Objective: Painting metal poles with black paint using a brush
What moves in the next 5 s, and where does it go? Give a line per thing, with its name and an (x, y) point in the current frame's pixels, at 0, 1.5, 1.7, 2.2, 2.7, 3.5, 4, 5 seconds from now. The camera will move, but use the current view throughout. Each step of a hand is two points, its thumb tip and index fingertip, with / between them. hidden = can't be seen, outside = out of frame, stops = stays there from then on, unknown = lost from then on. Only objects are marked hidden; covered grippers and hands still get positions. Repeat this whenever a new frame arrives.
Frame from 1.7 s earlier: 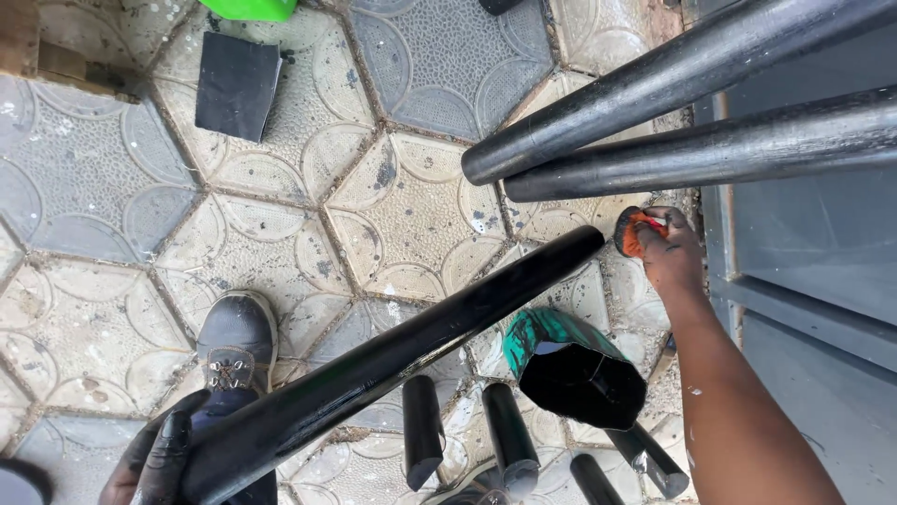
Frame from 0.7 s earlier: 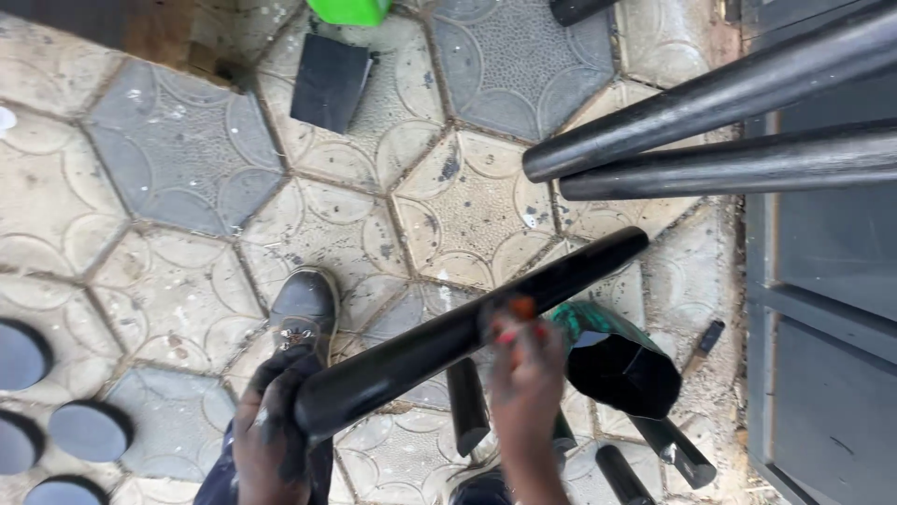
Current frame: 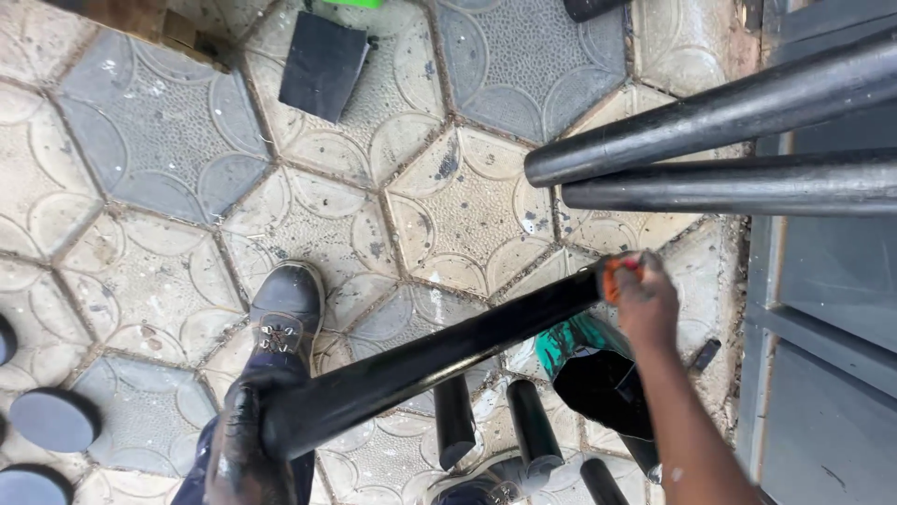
orange paint-soaked sponge: (617, 278) (416, 388) (291, 441) (359, 452) (605, 476) outside outside outside
long glossy black pole: (442, 358) (463, 358) (463, 358) (481, 362) (661, 482) outside outside outside
left hand: (283, 388)/(295, 373) (244, 395)/(291, 407) (246, 398)/(282, 432) (290, 411)/(329, 407) outside outside outside outside
right hand: (619, 264)/(618, 265) (422, 384)/(422, 372) (291, 463)/(288, 433) (369, 442)/(362, 426) (633, 473)/(614, 429) outside outside outside

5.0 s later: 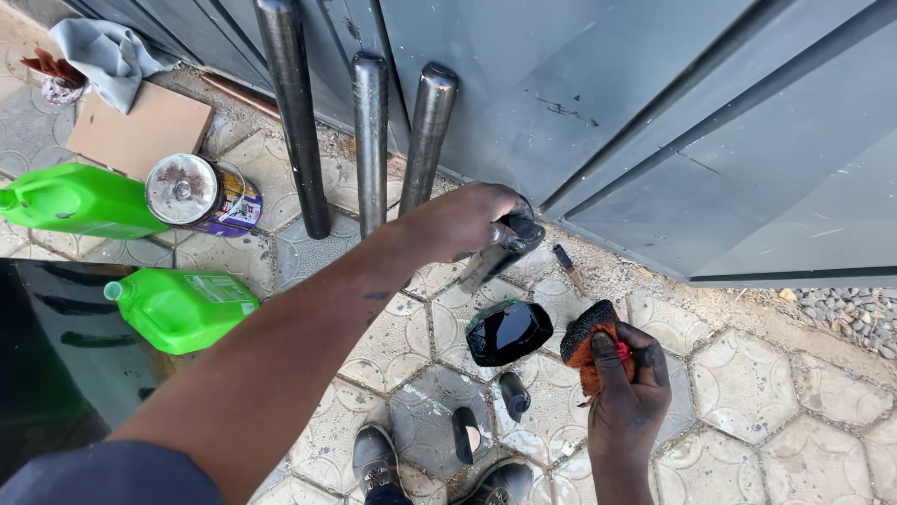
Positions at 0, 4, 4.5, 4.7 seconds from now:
orange paint-soaked sponge: (593, 344) (482, 352) (487, 353) (478, 354)
long glossy black pole: (500, 252) (518, 214) stops
left hand: (480, 232)/(518, 219) (420, 405)/(428, 418) unknown
right hand: (602, 340)/(616, 331) (490, 354)/(496, 347) (494, 355)/(502, 358) (495, 353)/(487, 354)

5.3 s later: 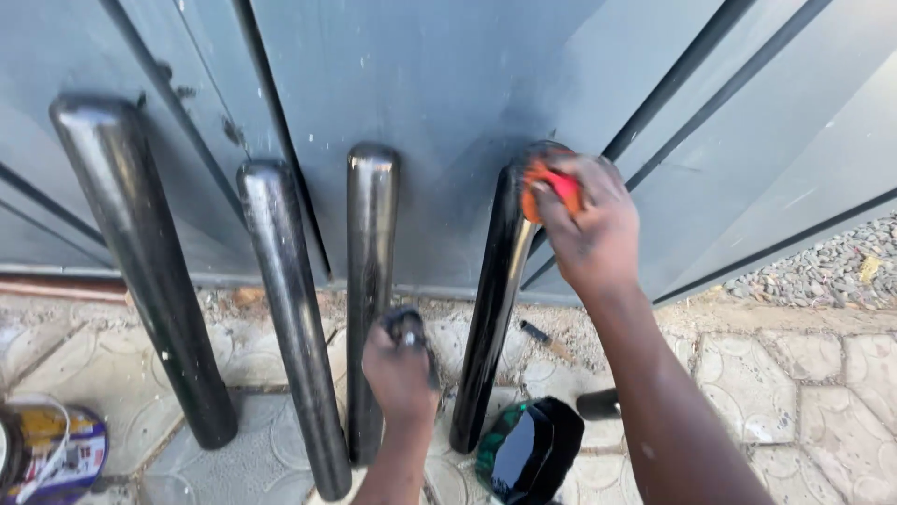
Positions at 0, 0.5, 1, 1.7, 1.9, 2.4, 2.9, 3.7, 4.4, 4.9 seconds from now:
orange paint-soaked sponge: (547, 187) (474, 418) (475, 363) (478, 338) (455, 433) (553, 187) (555, 194) (522, 237) (520, 209) (619, 201)
long glossy black pole: (498, 295) (498, 295) (498, 295) (498, 295) (498, 295) (485, 316) (491, 308) (505, 302) (503, 307) (499, 311)
left hand: (414, 331)/(417, 312) (404, 313)/(407, 304) (389, 312)/(387, 303) (377, 309)/(384, 305) (382, 305)/(389, 303) (454, 271)/(448, 263) (455, 260)/(469, 261) (458, 253)/(473, 251) (455, 261)/(464, 266) (466, 252)/(477, 263)
right hand: (544, 196)/(554, 188) (470, 424)/(468, 411) (472, 386)/(471, 370) (474, 352)/(469, 331) (458, 440)/(452, 410) (550, 187)/(545, 182) (546, 201)/(551, 195) (511, 258)/(508, 243) (513, 246)/(509, 232) (609, 211)/(613, 198)

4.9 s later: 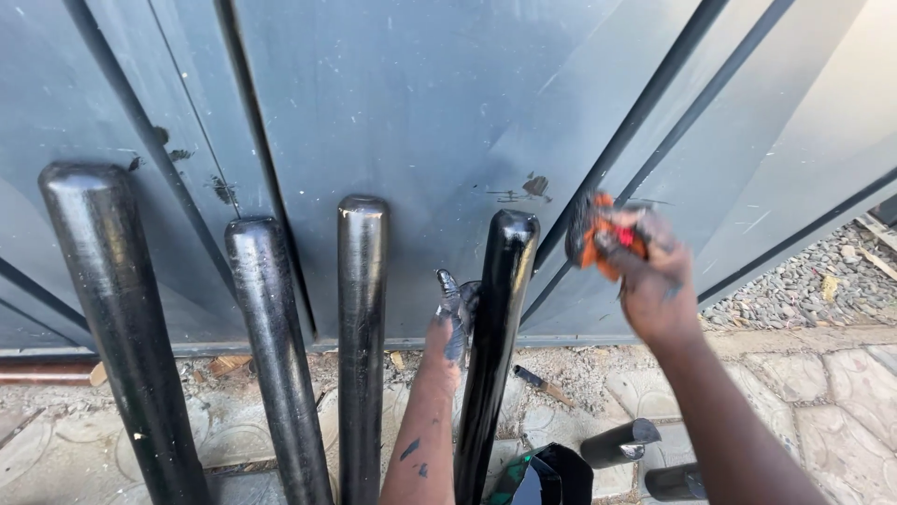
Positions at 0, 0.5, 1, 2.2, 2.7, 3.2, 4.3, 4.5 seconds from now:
orange paint-soaked sponge: (600, 234) (566, 291) (569, 291) (536, 375) (579, 254) (553, 252) (550, 251) (525, 350)
long glossy black pole: (492, 358) (489, 362) (494, 378) (501, 396) (498, 382) (479, 374) (475, 370) (468, 364)
left hand: (454, 298)/(466, 310) (459, 308)/(467, 315) (470, 323)/(476, 324) (492, 300)/(522, 308) (460, 315)/(473, 324) (438, 304)/(441, 315) (440, 313)/(441, 317) (436, 307)/(434, 312)
right hand: (591, 244)/(593, 231) (581, 268)/(568, 262) (582, 278)/(576, 270) (545, 374)/(534, 362) (579, 244)/(577, 249) (556, 254)/(558, 241) (560, 247)/(549, 250) (531, 332)/(519, 340)

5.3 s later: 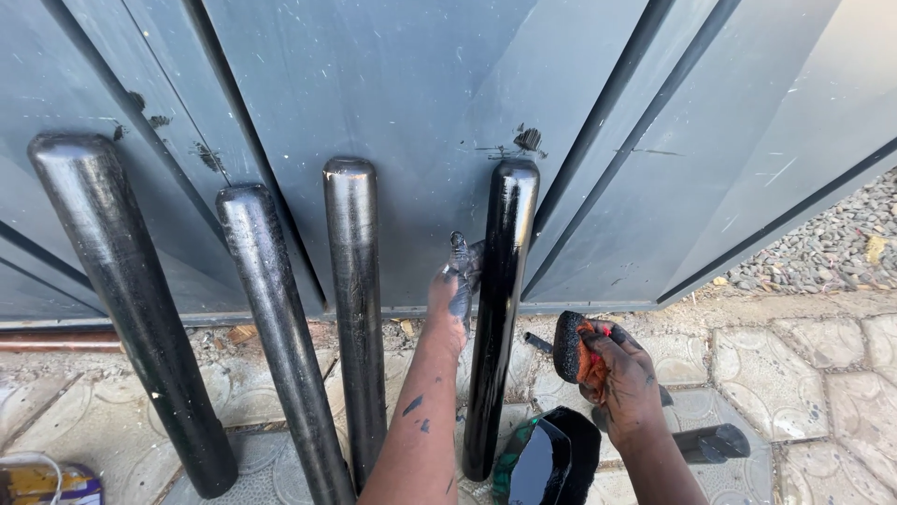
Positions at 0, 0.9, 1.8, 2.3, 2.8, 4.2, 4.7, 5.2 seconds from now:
orange paint-soaked sponge: (579, 352) (550, 418) (559, 504) (539, 478) (557, 496) outside (425, 420) outside
long black pole with a bare patch: (357, 316) (359, 293) hidden hidden outside outside outside outside
left hand: (460, 262)/(458, 270) (341, 326)/(328, 325) unknown
right hand: (594, 340)/(593, 335) (574, 400)/(563, 394) (556, 500)/(562, 482) (539, 479)/(550, 488) (575, 470)/(562, 482) outside (429, 476)/(417, 471) outside

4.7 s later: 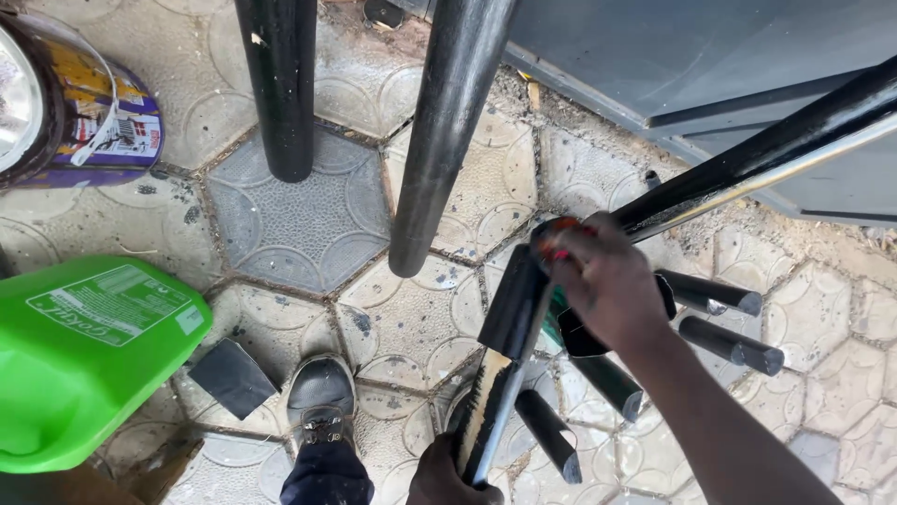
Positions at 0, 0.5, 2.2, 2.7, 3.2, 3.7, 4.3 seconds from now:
orange paint-soaked sponge: (558, 244) (487, 372) (560, 304) (551, 318) (601, 234) (471, 313) (473, 293)
long black pole with a bare patch: (487, 368) (481, 363) hidden hidden (514, 354) (467, 356) (468, 376)
right hand: (540, 301)/(524, 286) (503, 386)/(483, 365) (553, 305)/(561, 298) (542, 291)/(537, 292) (597, 211)/(595, 213) (489, 333)/(469, 312) (478, 294)/(476, 292)

